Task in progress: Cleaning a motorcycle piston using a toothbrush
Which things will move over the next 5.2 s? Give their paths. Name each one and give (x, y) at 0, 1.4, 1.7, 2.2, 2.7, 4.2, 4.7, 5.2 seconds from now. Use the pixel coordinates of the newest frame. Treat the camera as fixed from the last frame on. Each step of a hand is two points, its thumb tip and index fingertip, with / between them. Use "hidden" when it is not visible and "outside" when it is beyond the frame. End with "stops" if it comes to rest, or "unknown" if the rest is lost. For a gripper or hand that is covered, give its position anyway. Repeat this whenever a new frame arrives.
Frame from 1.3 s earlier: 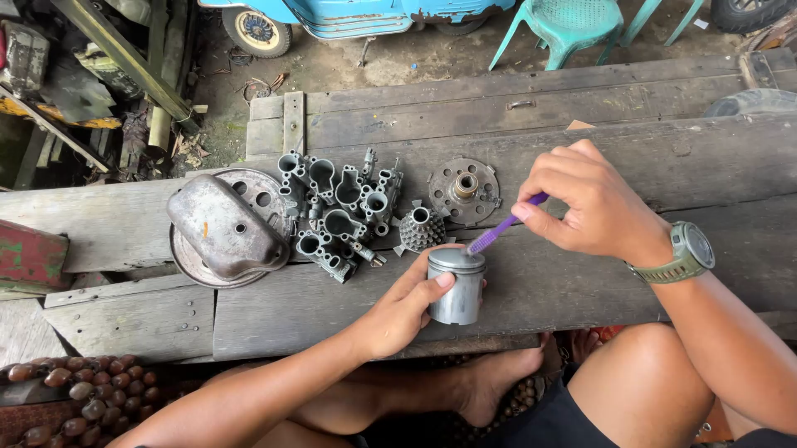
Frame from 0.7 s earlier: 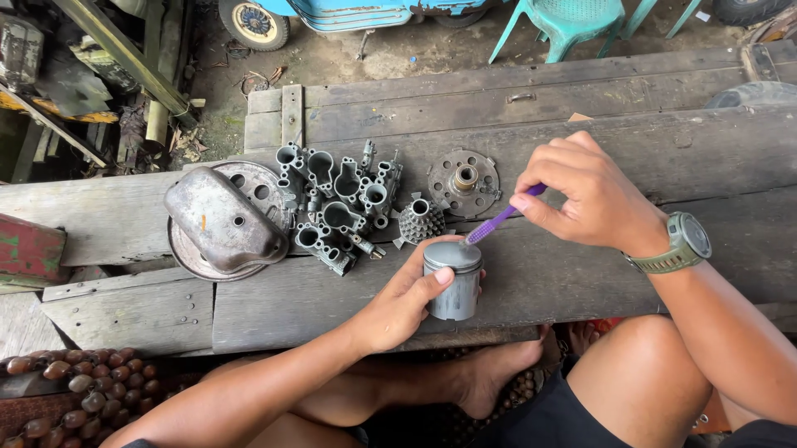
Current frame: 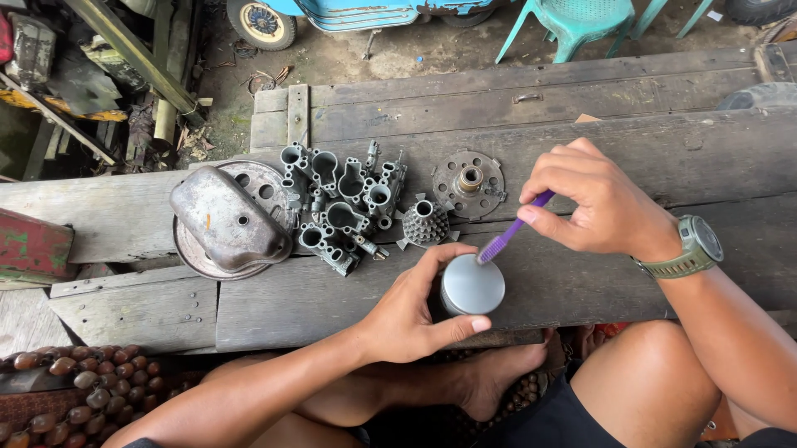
silver metal piston: (472, 286) (454, 282) stops
purple toothbrush: (514, 228) (505, 230) (503, 227) (541, 256) (546, 247) (641, 248) (582, 249) (523, 263)
left hand: (483, 323)/(473, 252) (478, 319)/(459, 247) (478, 313)/(460, 240) (482, 321)/(466, 249) (481, 322)/(464, 251) (479, 327)/(459, 254) (480, 329)/(462, 255) (475, 321)/(453, 245)
right hand: (518, 213)/(529, 207) (511, 213)/(524, 209) (508, 210)/(522, 209) (554, 239)/(564, 240) (562, 232)/(571, 231) (657, 222)/(661, 225) (593, 236)/(599, 230) (532, 252)/(540, 243)

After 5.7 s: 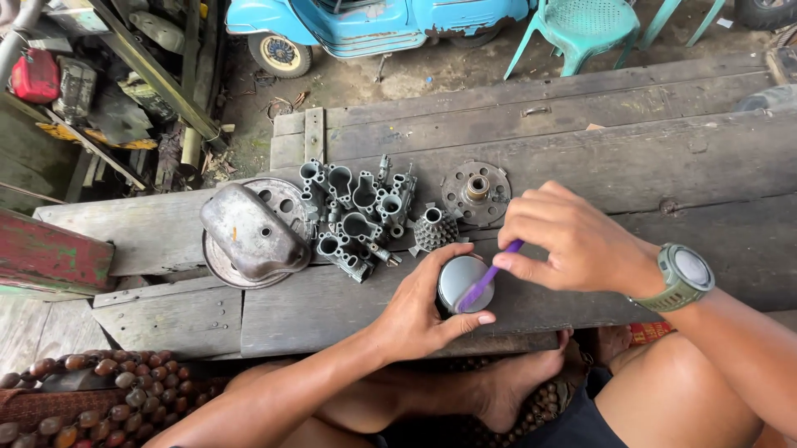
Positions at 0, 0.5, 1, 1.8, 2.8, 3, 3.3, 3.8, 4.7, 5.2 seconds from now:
purple toothbrush: (491, 274) (492, 239) (484, 258) (480, 263) (490, 251) (490, 248) (490, 250) (495, 242) (489, 261) (494, 243)
left hand: (486, 318)/(467, 245) (489, 322)/(471, 253) (488, 324)/(474, 255) (490, 325)/(476, 256) (492, 332)/(479, 264) stops
right hand: (493, 259)/(506, 252) (501, 231)/(514, 221) (492, 247)/(507, 236) (484, 253)/(501, 240) (495, 245)/(510, 230) (496, 239)/(508, 228) (494, 243)/(509, 229) (502, 235)/(514, 220) (493, 251)/(508, 234) (501, 238)/(513, 220)

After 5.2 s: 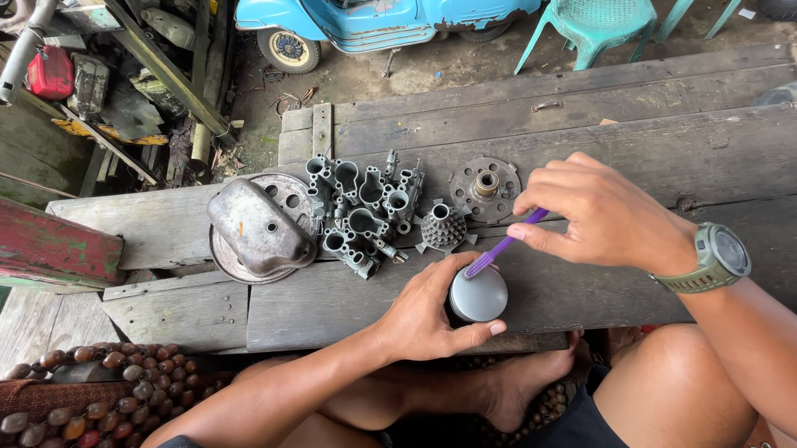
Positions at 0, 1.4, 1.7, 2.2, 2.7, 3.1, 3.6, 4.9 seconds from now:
purple toothbrush: (504, 243) (501, 259) (504, 261) (508, 250) (507, 251) (505, 256) (507, 250) (505, 260)
right hand: (511, 237)/(524, 219) (505, 251)/(515, 234) (507, 254)/(515, 235) (513, 243)/(517, 225) (512, 244)/(516, 227) (509, 252)/(514, 233) (510, 246)/(517, 227) (509, 254)/(515, 236)

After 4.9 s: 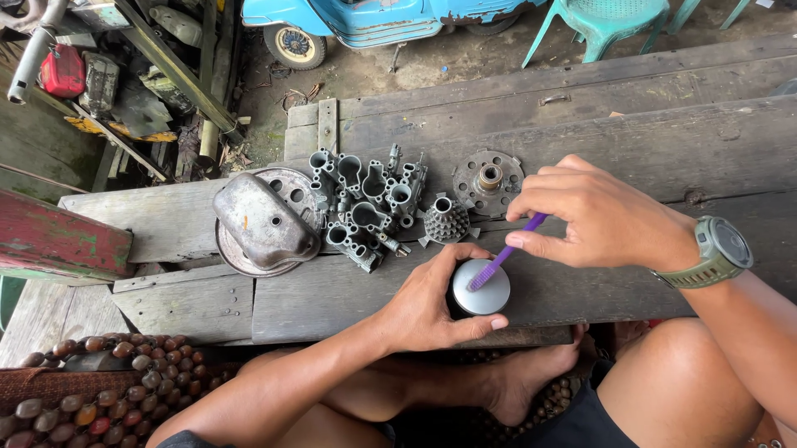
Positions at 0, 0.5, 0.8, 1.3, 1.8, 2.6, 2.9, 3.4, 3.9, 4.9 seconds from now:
silver metal piston: (481, 287) (483, 288) (484, 287) (486, 294) (490, 304) (502, 339) (496, 410) outside outside outside
purple toothbrush: (507, 251) (512, 244) (515, 250) (523, 246) (542, 246) (544, 317) (556, 426) outside outside outside
left hand: (500, 324)/(483, 258) (501, 327)/(488, 255) (506, 321)/(480, 252) (510, 328)/(486, 260) (513, 341)/(496, 268) (528, 383)/(518, 302) outside/(505, 370) outside/(486, 417) outside/(505, 396) outside/(513, 416)
right hand: (511, 246)/(517, 227) (516, 243)/(526, 221) (522, 244)/(530, 228) (527, 237)/(538, 221) (549, 239)/(562, 229) (556, 315)/(562, 301) (579, 433)/(575, 411) outside outside outside

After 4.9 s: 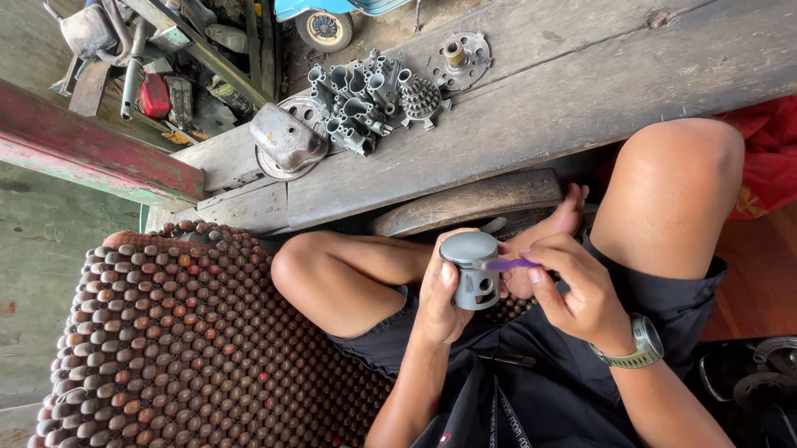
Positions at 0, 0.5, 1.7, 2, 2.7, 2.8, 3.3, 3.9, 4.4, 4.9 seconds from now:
silver metal piston: (471, 269) (466, 276) (460, 279) (461, 285) (465, 284) (465, 284) (470, 282) (467, 280) (472, 285) (471, 288)
left hand: (446, 268)/(473, 234) (428, 265)/(481, 234) (416, 261)/(486, 239) (421, 267)/(485, 243) (430, 271)/(489, 235) (428, 274)/(489, 239) (441, 268)/(486, 226) (435, 270)/(480, 227) (443, 273)/(485, 232) (441, 276)/(485, 234)
right hand: (528, 265)/(521, 251) (544, 259)/(534, 245) (550, 257)/(540, 242) (543, 263)/(532, 252) (550, 258)/(538, 246) (543, 264)/(530, 252) (548, 261)/(534, 247) (546, 261)/(534, 249) (554, 266)/(540, 246) (553, 267)/(539, 248)

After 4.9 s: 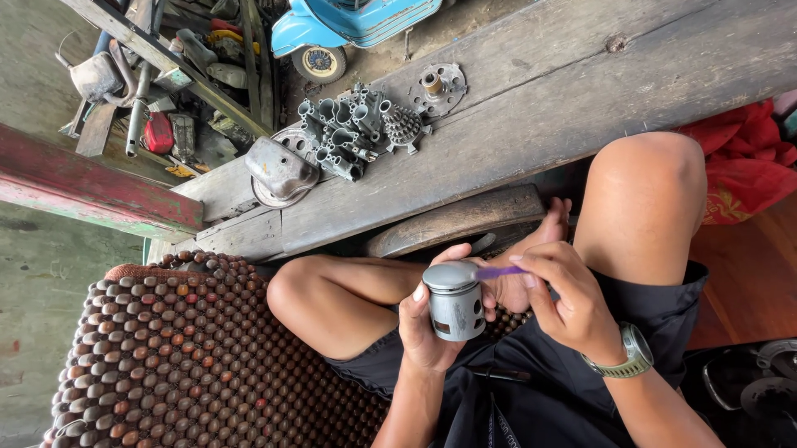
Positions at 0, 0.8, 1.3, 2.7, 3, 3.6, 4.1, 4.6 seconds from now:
right hand: (532, 276)/(517, 259) (530, 273)/(514, 262) (524, 275)/(509, 261) (520, 278)/(507, 263) (523, 272)/(512, 259) (525, 272)/(513, 260) (524, 274)/(514, 262) (522, 283)/(510, 275)

